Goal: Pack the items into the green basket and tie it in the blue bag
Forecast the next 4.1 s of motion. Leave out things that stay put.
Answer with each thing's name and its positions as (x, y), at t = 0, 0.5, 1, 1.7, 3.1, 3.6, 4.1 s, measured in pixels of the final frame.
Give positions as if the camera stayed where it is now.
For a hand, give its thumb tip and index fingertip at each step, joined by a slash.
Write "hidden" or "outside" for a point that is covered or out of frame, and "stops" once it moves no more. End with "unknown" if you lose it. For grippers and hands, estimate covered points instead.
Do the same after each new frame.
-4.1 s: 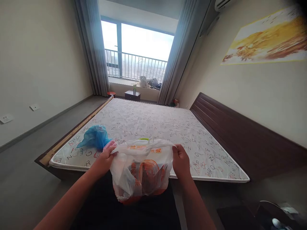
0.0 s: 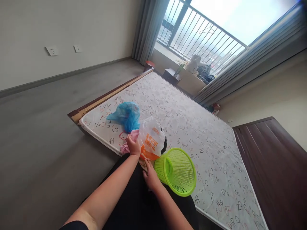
blue plastic bag: (126, 116) (127, 113) (134, 113) outside (185, 224) outside outside
left hand: (136, 139)/(133, 134) (135, 131)/(135, 129) (139, 110)/(138, 106) outside/(211, 208) outside outside (179, 212)/(181, 202)

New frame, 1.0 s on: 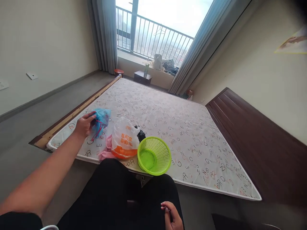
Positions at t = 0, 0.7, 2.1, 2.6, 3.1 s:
blue plastic bag: (100, 121) (125, 208) (138, 193) (155, 220) (151, 212)
left hand: (97, 116)/(97, 113) (145, 206)/(143, 169) outside/(166, 219) (162, 195)/(156, 189) (139, 187)/(143, 179)
right hand: (163, 205)/(159, 204) (142, 210)/(143, 210) (184, 210)/(182, 209) (188, 209)/(186, 206) (177, 214)/(176, 210)

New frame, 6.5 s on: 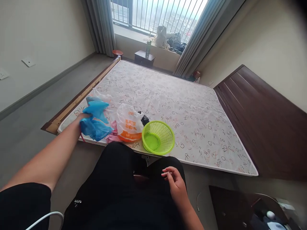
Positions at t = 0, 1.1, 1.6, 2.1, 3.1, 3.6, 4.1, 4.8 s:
white bag with orange print: (130, 124) (130, 124) (130, 126) (145, 105) (163, 140) (164, 135) (165, 139) (164, 140)
right hand: (168, 172)/(165, 170) (169, 162)/(167, 160) (171, 162)/(168, 161) (181, 161)/(177, 160) (176, 154)/(174, 147) (177, 156)/(173, 157) (200, 151)/(197, 146) (159, 154)/(157, 152)

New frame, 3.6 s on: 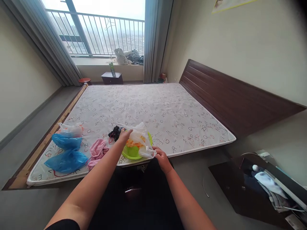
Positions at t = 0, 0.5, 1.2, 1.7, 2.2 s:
green plastic basket: (134, 151) (134, 151) (134, 151) (134, 151) (138, 158)
white bag with orange print: (139, 139) (140, 143) (137, 144) (135, 149) (136, 151)
left hand: (133, 130)/(130, 129) (115, 143)/(117, 139) (140, 171)/(144, 172) (124, 146)/(123, 139) (124, 158)/(121, 146)
right hand: (153, 154)/(151, 156) (171, 141)/(169, 137) (139, 159)/(136, 158) (145, 164)/(141, 164) (146, 142)/(148, 137)

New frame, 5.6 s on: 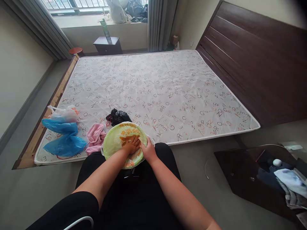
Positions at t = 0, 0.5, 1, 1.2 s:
green plastic basket: (124, 146) (119, 150) (117, 151) (117, 149)
white bag with orange print: (125, 144) (120, 148) (117, 150) (116, 149)
left hand: (140, 147)/(141, 142) (133, 144)/(129, 135) (131, 147)/(128, 138) (131, 147)/(128, 138)
right hand: (142, 144)/(143, 137) (139, 145)/(138, 138) (134, 148)/(136, 140) (133, 151)/(136, 140)

